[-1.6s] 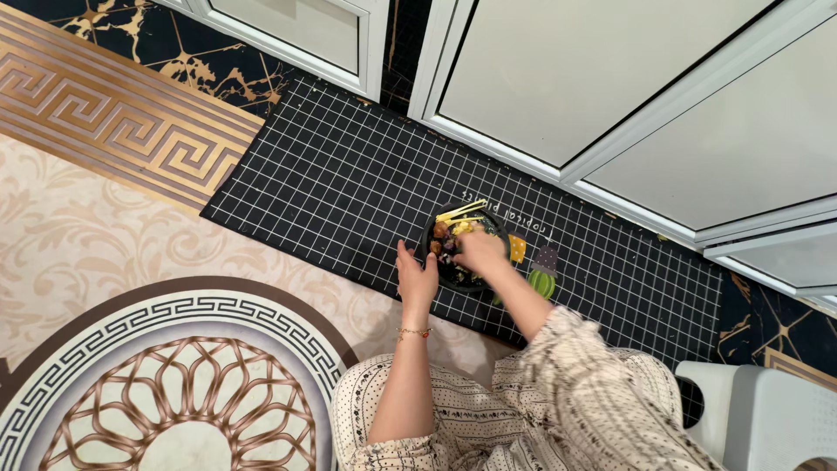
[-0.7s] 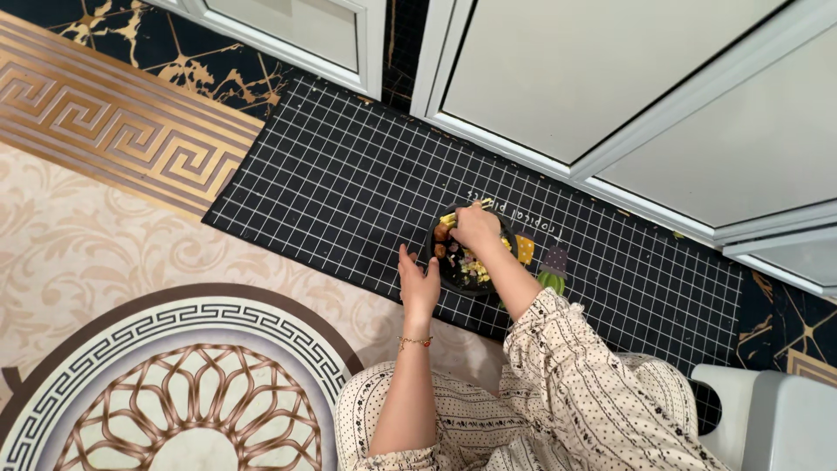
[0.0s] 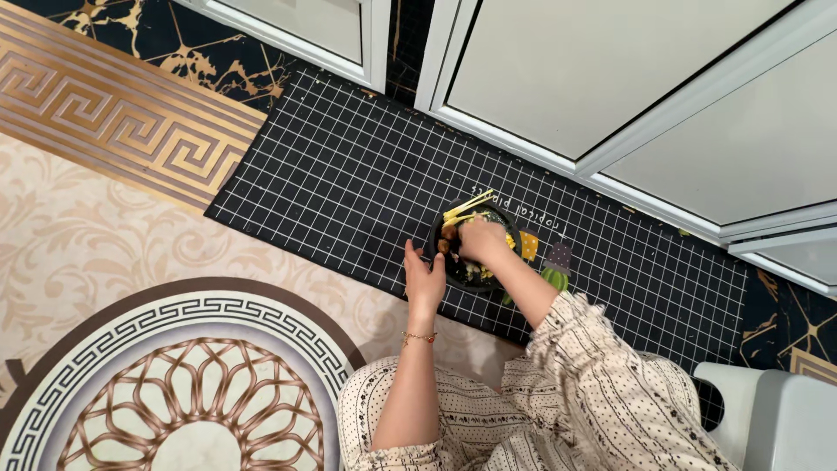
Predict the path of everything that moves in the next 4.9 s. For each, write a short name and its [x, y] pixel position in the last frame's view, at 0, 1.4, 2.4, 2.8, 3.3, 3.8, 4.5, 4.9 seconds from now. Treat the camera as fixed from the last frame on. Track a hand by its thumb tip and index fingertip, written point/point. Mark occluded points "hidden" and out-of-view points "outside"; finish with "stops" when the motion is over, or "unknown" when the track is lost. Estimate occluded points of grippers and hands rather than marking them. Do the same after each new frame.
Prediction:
dark stone pestle: [459, 237] [448, 243] [453, 234] [453, 235] [459, 243] [453, 230] [463, 253] [458, 248]
left hand: [440, 254]/[406, 240] [430, 264]/[408, 244] [408, 252]/[387, 237] [407, 253]/[385, 238] [411, 250]/[390, 235] [412, 257]/[389, 241] [414, 249]/[387, 233] [417, 252]/[390, 236]
right hand: [463, 252]/[467, 238] [443, 244]/[452, 232] [448, 244]/[460, 224] [448, 241]/[458, 224] [450, 256]/[457, 240] [443, 236]/[453, 227] [450, 266]/[460, 250] [450, 262]/[459, 246]

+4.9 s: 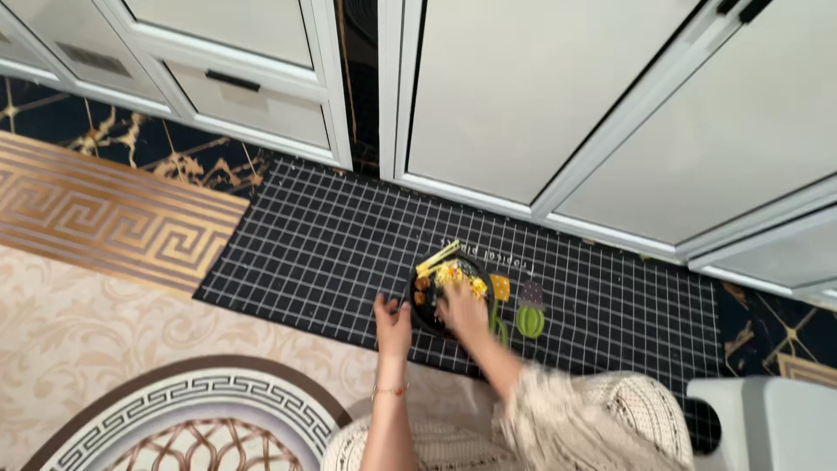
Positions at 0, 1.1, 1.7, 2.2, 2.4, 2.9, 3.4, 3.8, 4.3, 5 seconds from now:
dark stone pestle: [445, 294] [477, 275] [459, 282] [456, 300] [462, 289] [449, 294] [453, 306] [449, 306] [462, 286] [472, 291]
right hand: [439, 308]/[445, 292] [466, 276]/[475, 266] [453, 292]/[460, 269] [449, 304]/[460, 283] [455, 294]/[465, 280] [444, 302]/[453, 283] [445, 313]/[451, 291] [438, 311]/[446, 289] [448, 290]/[456, 287] [460, 292]/[471, 285]

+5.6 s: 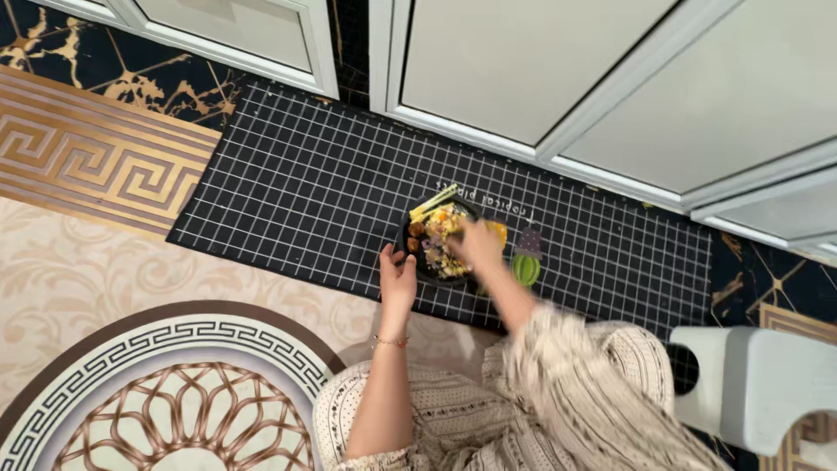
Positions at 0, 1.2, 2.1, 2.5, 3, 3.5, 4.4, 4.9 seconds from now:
dark stone pestle: [456, 238] [448, 254] [452, 237] [452, 233] [460, 220] [450, 214] [460, 225] [467, 220]
right hand: [451, 246]/[462, 229] [442, 257]/[446, 239] [441, 244]/[447, 236] [439, 238]/[447, 231] [446, 214]/[458, 208] [435, 213]/[446, 203] [447, 229]/[453, 216] [457, 223]/[466, 209]

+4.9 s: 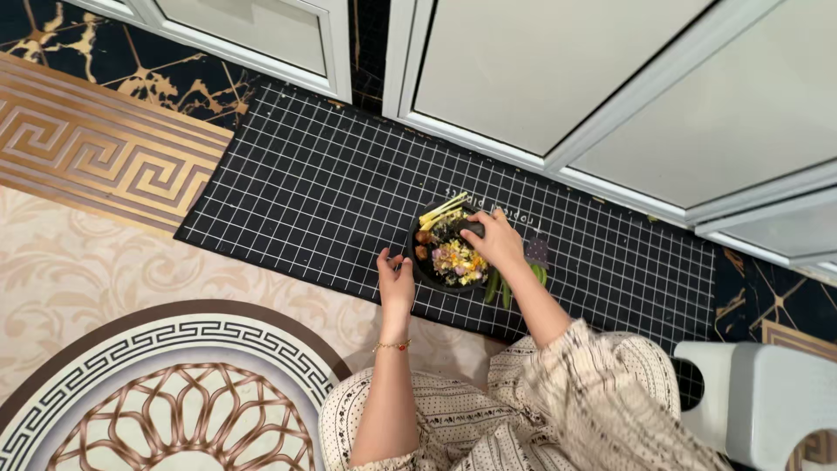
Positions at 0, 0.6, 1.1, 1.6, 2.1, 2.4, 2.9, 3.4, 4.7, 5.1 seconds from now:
dark stone pestle: [471, 229] [459, 258] [458, 242] [464, 239] [456, 249] [449, 263] [471, 254] [457, 255] [445, 252] [447, 233]
left hand: [407, 259]/[387, 249] [412, 258]/[391, 246] [416, 264]/[394, 252] [414, 266]/[390, 253] [412, 263]/[390, 251] [411, 262]/[391, 250] [411, 259]/[390, 247] [410, 260]/[391, 246] [427, 255]/[423, 239] [532, 351]/[544, 322]
right hand: [461, 231]/[470, 217] [448, 268]/[457, 254] [450, 250]/[461, 234] [452, 235]/[465, 228] [450, 258]/[462, 244] [450, 279]/[447, 261] [459, 257]/[469, 245] [449, 259]/[454, 246] [438, 264]/[448, 244] [441, 238]/[451, 218]

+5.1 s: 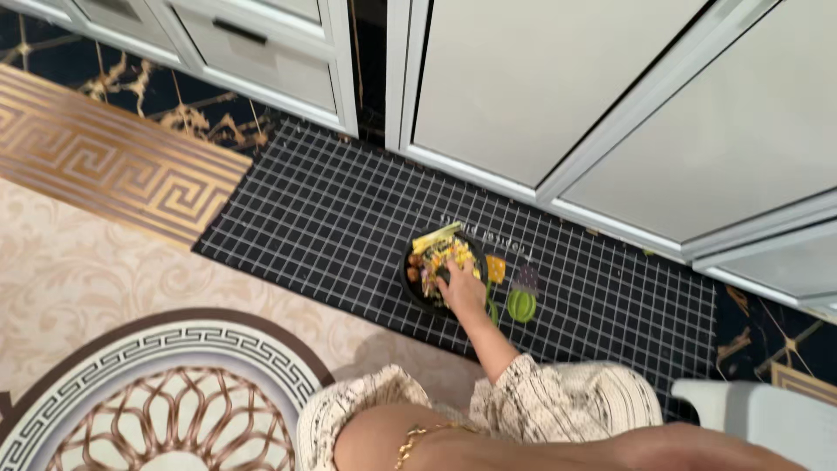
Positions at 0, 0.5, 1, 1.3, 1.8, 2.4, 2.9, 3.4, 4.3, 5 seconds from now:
dark stone pestle: [445, 275] [451, 300] [456, 274] [458, 274] [451, 272] [451, 279] [453, 273] [452, 256] [485, 304] [451, 267]
left hand: [484, 373]/[497, 346] [421, 320]/[423, 301] [376, 316]/[378, 306] [376, 290]/[376, 283] [382, 287]/[383, 280] [385, 290]/[387, 283] [375, 290]/[378, 287] [400, 265]/[403, 264] [435, 226]/[434, 224] [359, 262]/[358, 256]
right hand: [439, 278]/[449, 261] [446, 306]/[457, 290] [447, 280]/[457, 266] [449, 278]/[460, 267] [444, 275]/[455, 265] [442, 279]/[452, 269] [456, 260]/[460, 260] [465, 236]/[447, 247] [491, 296]/[490, 285] [443, 268]/[452, 257]

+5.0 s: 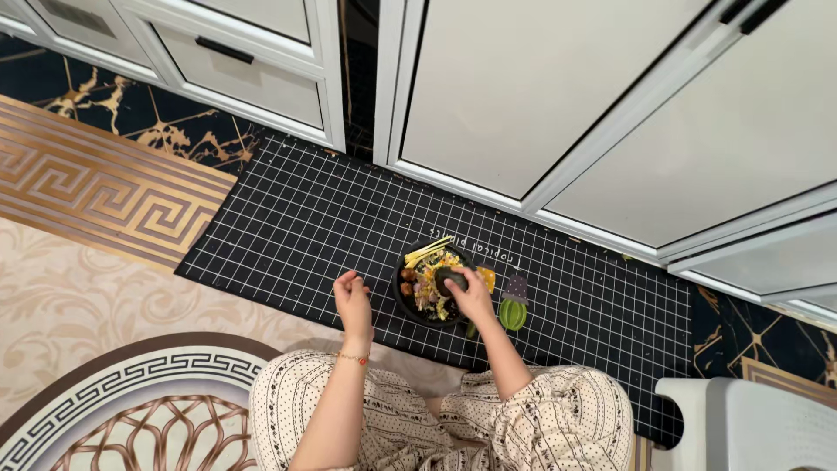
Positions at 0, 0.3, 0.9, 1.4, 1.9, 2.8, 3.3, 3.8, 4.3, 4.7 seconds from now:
dark stone pestle: [450, 280] [436, 302] [441, 298] [431, 308] [423, 306] [445, 290] [437, 296] [447, 288] [429, 287] [432, 309]
left hand: [357, 278]/[355, 271] [365, 280]/[362, 275] [364, 279]/[364, 275] [364, 275]/[367, 272] [371, 276]/[374, 271] [384, 281]/[388, 278] [383, 285]/[385, 281] stops
right hand: [443, 282]/[451, 270] [431, 307]/[434, 291] [435, 308]/[440, 290] [425, 317]/[428, 297] [418, 315]/[418, 297] [431, 278]/[443, 271] [428, 298]/[441, 290] [438, 288]/[450, 280] [423, 291]/[432, 279] [426, 315]/[435, 298]

